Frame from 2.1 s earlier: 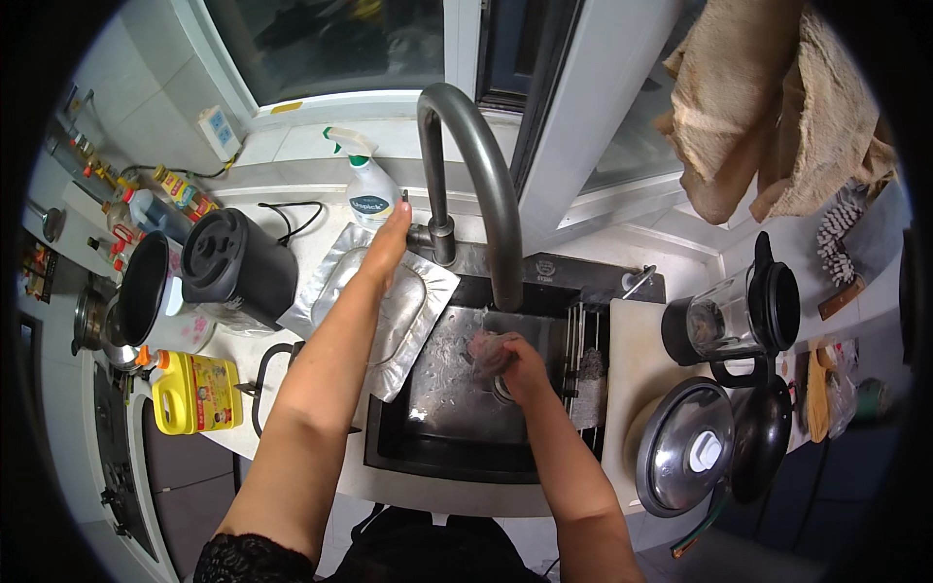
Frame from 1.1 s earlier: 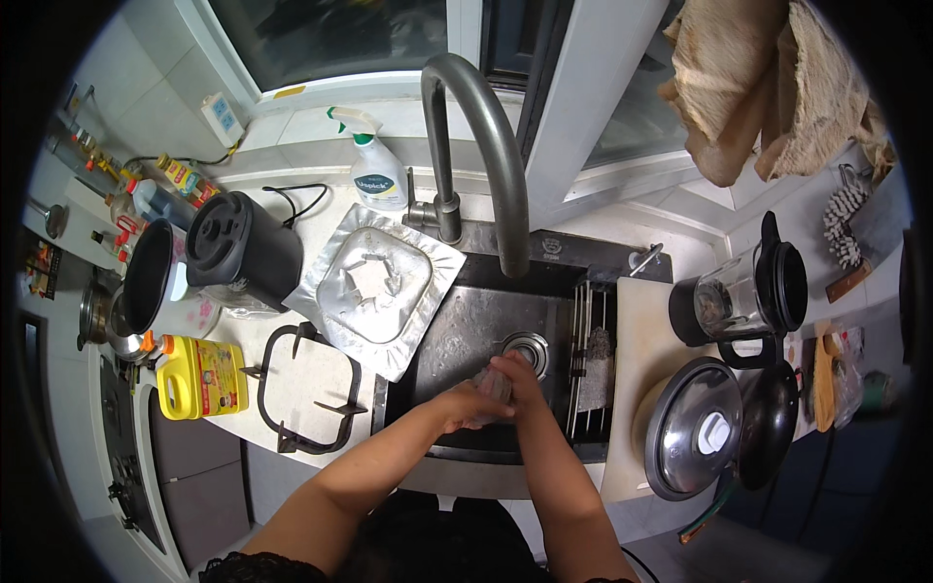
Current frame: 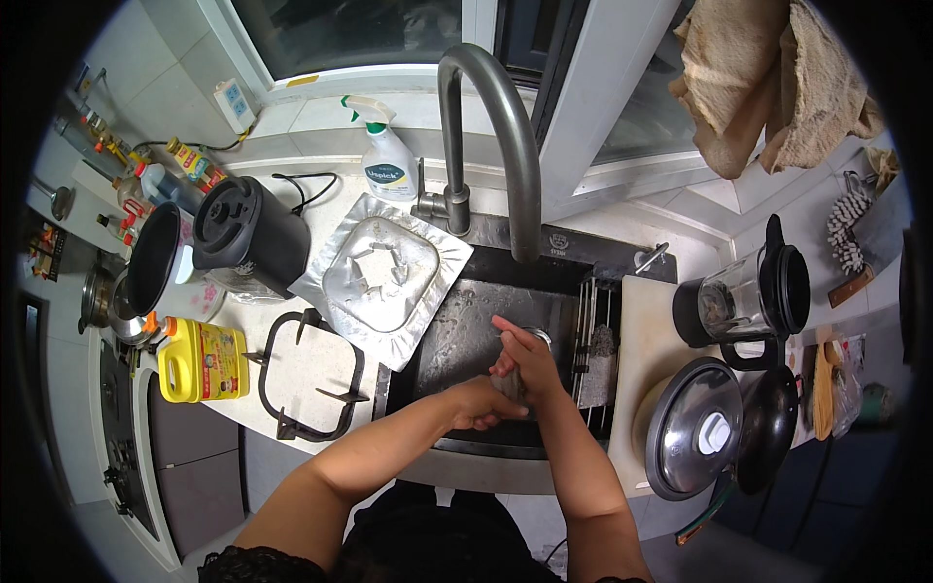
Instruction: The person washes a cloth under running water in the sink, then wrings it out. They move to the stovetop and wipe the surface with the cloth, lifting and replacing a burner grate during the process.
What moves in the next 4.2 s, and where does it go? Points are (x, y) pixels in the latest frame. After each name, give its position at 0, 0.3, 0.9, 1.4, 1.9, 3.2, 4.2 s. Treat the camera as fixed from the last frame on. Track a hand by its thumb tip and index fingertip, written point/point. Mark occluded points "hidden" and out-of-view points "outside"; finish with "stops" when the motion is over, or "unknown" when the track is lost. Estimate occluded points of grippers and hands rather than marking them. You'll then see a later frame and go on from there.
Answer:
pink cleaning cloth: (507, 383) (503, 381) (501, 370) (483, 352) (490, 346) (478, 439) (508, 466)
left hand: (522, 411)/(513, 403) (514, 408)/(501, 406) (507, 399)/(494, 375) (452, 322)/(481, 325) (477, 329)/(483, 311) (483, 437)/(504, 417) (362, 455)/(382, 455)
right hand: (504, 336)/(495, 321) (501, 333)/(496, 321) (505, 335)/(501, 328) (521, 386)/(518, 357) (511, 365)/(516, 356) (524, 401)/(503, 397) (489, 479)/(501, 467)

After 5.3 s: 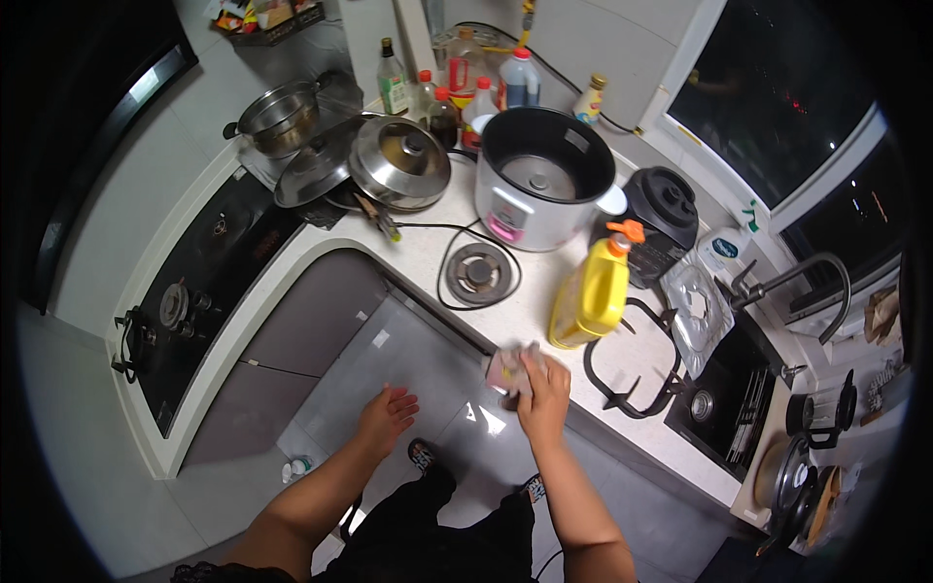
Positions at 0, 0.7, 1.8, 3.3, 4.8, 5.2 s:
pink cleaning cloth: (509, 369) (385, 258) (250, 242) (200, 244) (167, 283) (191, 263)
left hand: (386, 384)/(406, 392) (306, 322)/(330, 327) (214, 303)/(212, 286) (156, 308)/(148, 297) (155, 351)/(149, 346) (176, 323)/(173, 330)
right hand: (531, 384)/(525, 356) (402, 275)/(392, 257) (252, 259)/(246, 239) (212, 260)/(200, 254) (178, 292)/(174, 295) (206, 271)/(198, 273)

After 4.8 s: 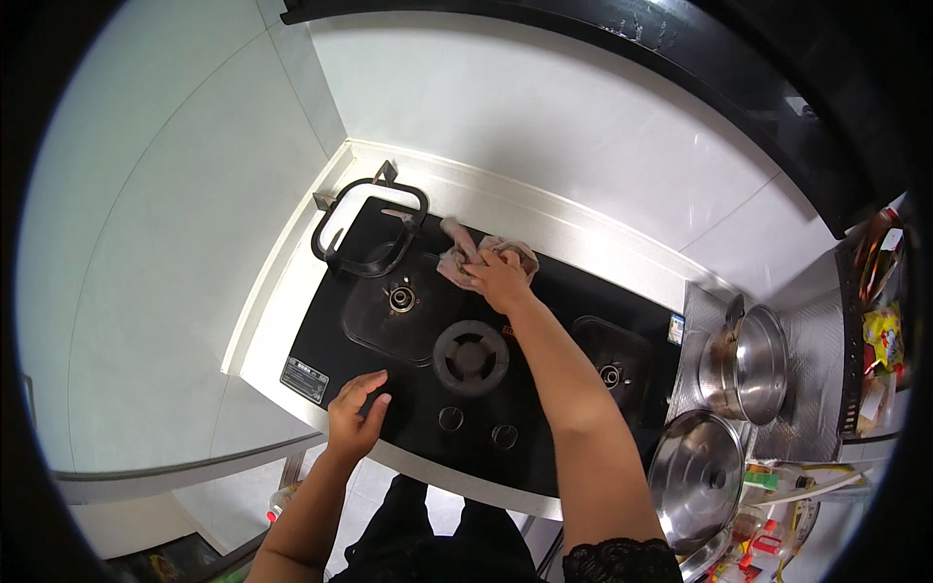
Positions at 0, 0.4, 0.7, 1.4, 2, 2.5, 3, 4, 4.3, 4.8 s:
pink cleaning cloth: (484, 258) (539, 329) (549, 398) (507, 454) (624, 427) (566, 449) (557, 464) stops
round grey burner cap: (471, 357) (474, 355) (467, 366) (504, 357) (536, 362) (547, 359) (615, 397) (614, 423) (610, 385) (608, 372)
left hand: (386, 396)/(384, 377) (441, 352)/(427, 335) (443, 357)/(431, 346) (482, 349)/(472, 354) (509, 356)/(504, 362) (520, 356)/(518, 355) (591, 397)/(590, 374) (588, 405)/(597, 385) (589, 386)/(583, 359) (586, 370)/(580, 349)
right hand: (480, 284)/(472, 272) (535, 358)/(527, 344) (541, 437)/(541, 419) (468, 462)/(487, 453) (624, 430)/(649, 418) (557, 458)/(572, 440) (620, 430)/(639, 413) (637, 435)/(650, 428) (619, 415)/(633, 396) (621, 399)/(630, 383)

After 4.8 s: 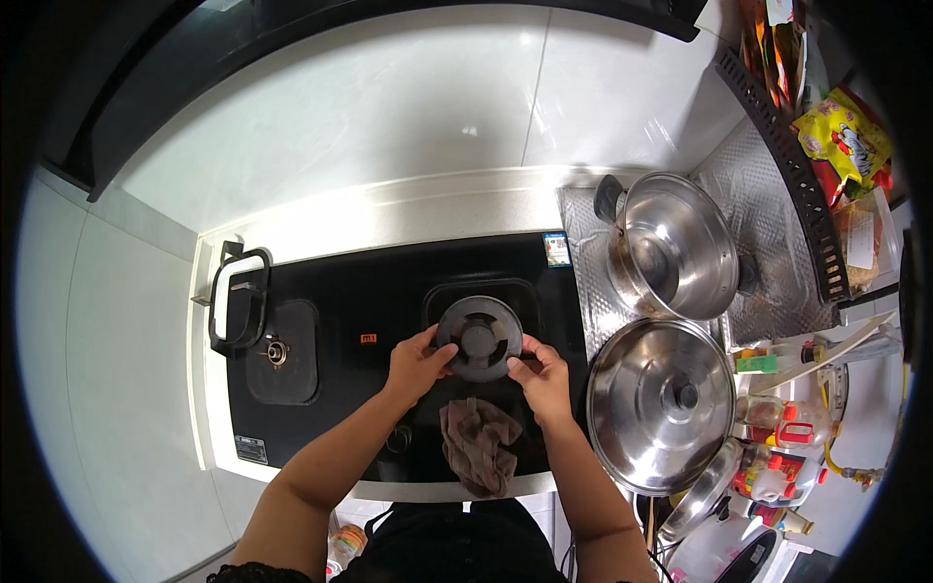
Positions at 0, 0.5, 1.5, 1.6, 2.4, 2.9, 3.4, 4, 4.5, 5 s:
left hand: (454, 346)/(447, 325) (462, 351)/(452, 332) (463, 361)/(455, 343) (463, 361)/(456, 343) (465, 359)/(456, 352) (465, 359)/(452, 355) (456, 350)/(447, 340) (460, 351)/(446, 336) (464, 350)/(451, 335) (237, 333)/(229, 328)
right hand: (512, 359)/(517, 336) (516, 361)/(522, 338) (518, 362)/(522, 340) (517, 363)/(522, 341) (518, 347)/(521, 327) (518, 344)/(520, 327) (520, 345)/(526, 326) (517, 351)/(528, 329) (509, 350)/(522, 330) (452, 342)/(454, 326)

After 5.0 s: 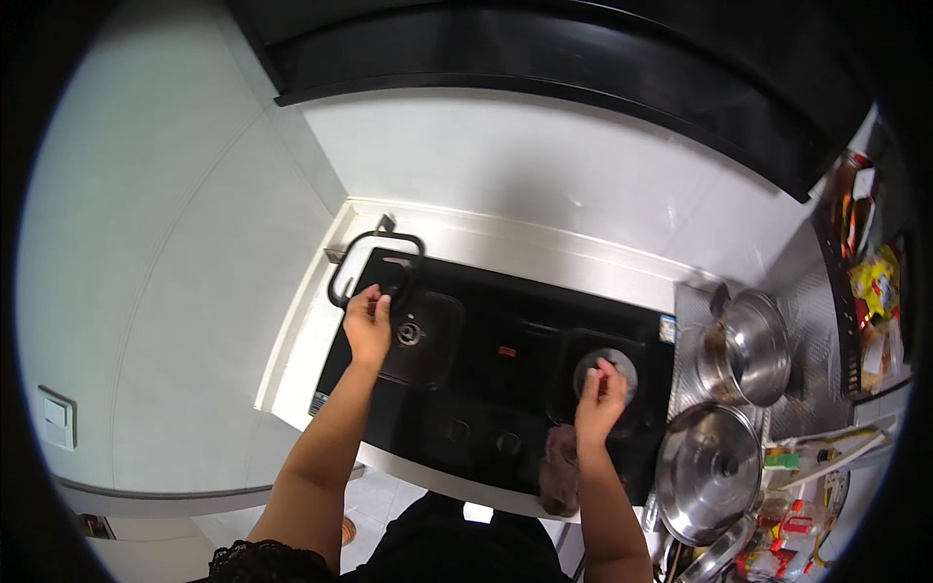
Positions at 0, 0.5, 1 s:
left hand: (386, 299)/(378, 290) (365, 302)/(356, 295) (360, 298)/(357, 290)
right hand: (595, 372)/(601, 361) (430, 277)/(441, 262) (420, 257)/(424, 253)

